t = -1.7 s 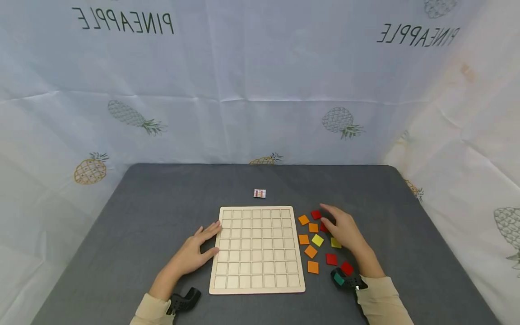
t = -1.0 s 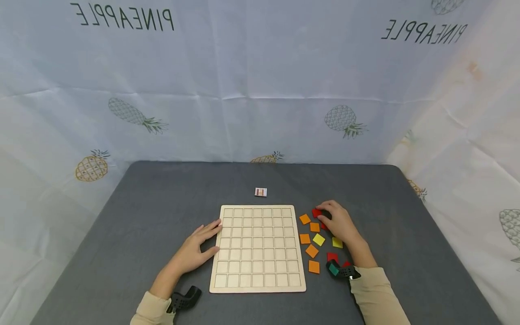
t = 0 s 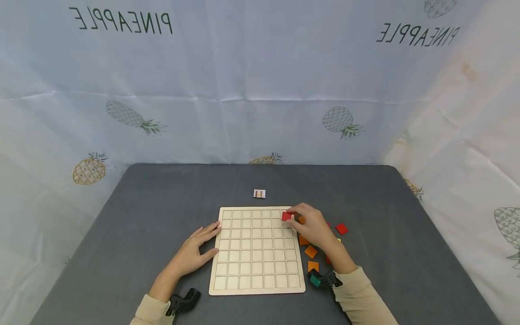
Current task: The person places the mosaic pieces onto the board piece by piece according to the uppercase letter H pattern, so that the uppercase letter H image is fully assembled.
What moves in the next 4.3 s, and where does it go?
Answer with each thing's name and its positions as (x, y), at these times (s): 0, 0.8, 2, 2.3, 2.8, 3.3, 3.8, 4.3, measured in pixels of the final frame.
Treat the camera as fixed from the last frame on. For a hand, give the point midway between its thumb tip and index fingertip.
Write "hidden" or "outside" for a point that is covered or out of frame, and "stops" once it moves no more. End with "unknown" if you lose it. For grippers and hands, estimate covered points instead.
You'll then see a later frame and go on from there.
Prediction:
red square mosaic tile: (287, 216) (240, 221) (236, 223) stops
red square mosaic tile: (324, 226) (324, 226) (324, 226) (324, 226) (324, 226) (324, 226) (324, 224) (311, 225)
right hand: (286, 220) (237, 223) (253, 218) (284, 217) (324, 225) (324, 228) (323, 225) (309, 228)

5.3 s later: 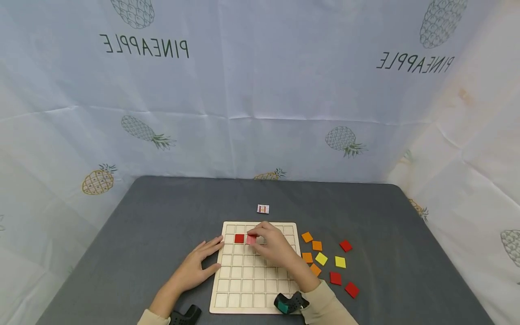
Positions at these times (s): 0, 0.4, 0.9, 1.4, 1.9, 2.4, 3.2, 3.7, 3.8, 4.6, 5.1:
red square mosaic tile: (251, 239) (239, 247) stops
red square mosaic tile: (346, 246) (346, 246) (346, 246) (346, 246) (346, 246) (346, 245) (346, 245) (346, 245) (347, 244) (340, 240) (307, 246)
right hand: (248, 242) (235, 250) (234, 252) (238, 244) (268, 226) (319, 233) (348, 246) (347, 249) (347, 247) (341, 243) (307, 250)

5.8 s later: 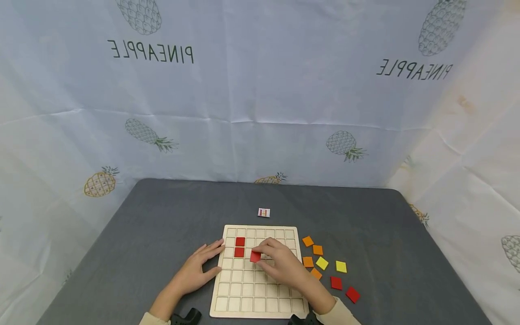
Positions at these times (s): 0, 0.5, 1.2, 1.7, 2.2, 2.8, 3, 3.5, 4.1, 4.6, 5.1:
red square mosaic tile: (255, 256) (240, 261) stops
right hand: (252, 261) (236, 265) (235, 266) (238, 259) (263, 251) (315, 273) (331, 280) (337, 289) stops

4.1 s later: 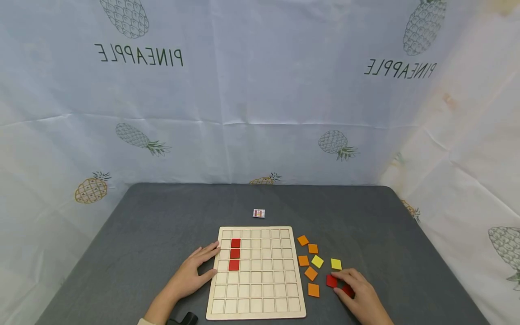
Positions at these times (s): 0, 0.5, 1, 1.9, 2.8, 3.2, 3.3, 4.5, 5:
red square mosaic tile: (331, 281) (334, 281) (334, 280) (308, 275) (239, 274) (233, 279) stops
right hand: (333, 287) (334, 287) (335, 286) (305, 281) (235, 278) (231, 282) (231, 282) (232, 277) (283, 275)

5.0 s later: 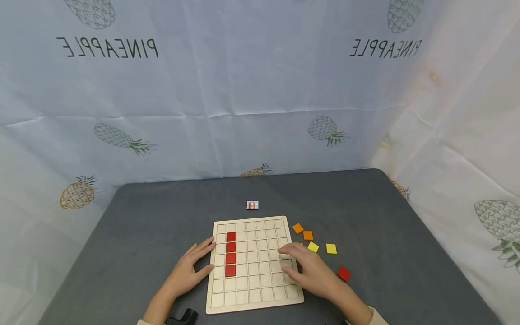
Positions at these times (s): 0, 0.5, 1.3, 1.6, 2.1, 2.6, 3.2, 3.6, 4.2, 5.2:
red square mosaic tile: (344, 274) (344, 274) (344, 272) (334, 268) (297, 261) (255, 273) (229, 286) stops
right hand: (280, 265) (333, 274) (342, 278) (332, 273) (295, 266) (251, 279) (224, 291) (224, 289) (224, 291) (262, 267)

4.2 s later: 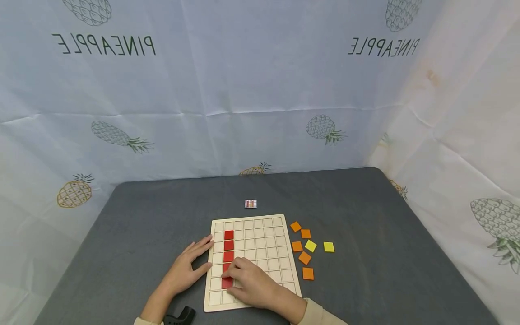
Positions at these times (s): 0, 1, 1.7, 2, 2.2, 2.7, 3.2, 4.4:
yellow square mosaic tile: (310, 246) (310, 246) (310, 246) (310, 246) (311, 246) (312, 247) (309, 245) (246, 248)
right hand: (222, 289) (260, 265) (313, 251) (313, 251) (312, 251) (313, 252) (311, 249) (246, 250)

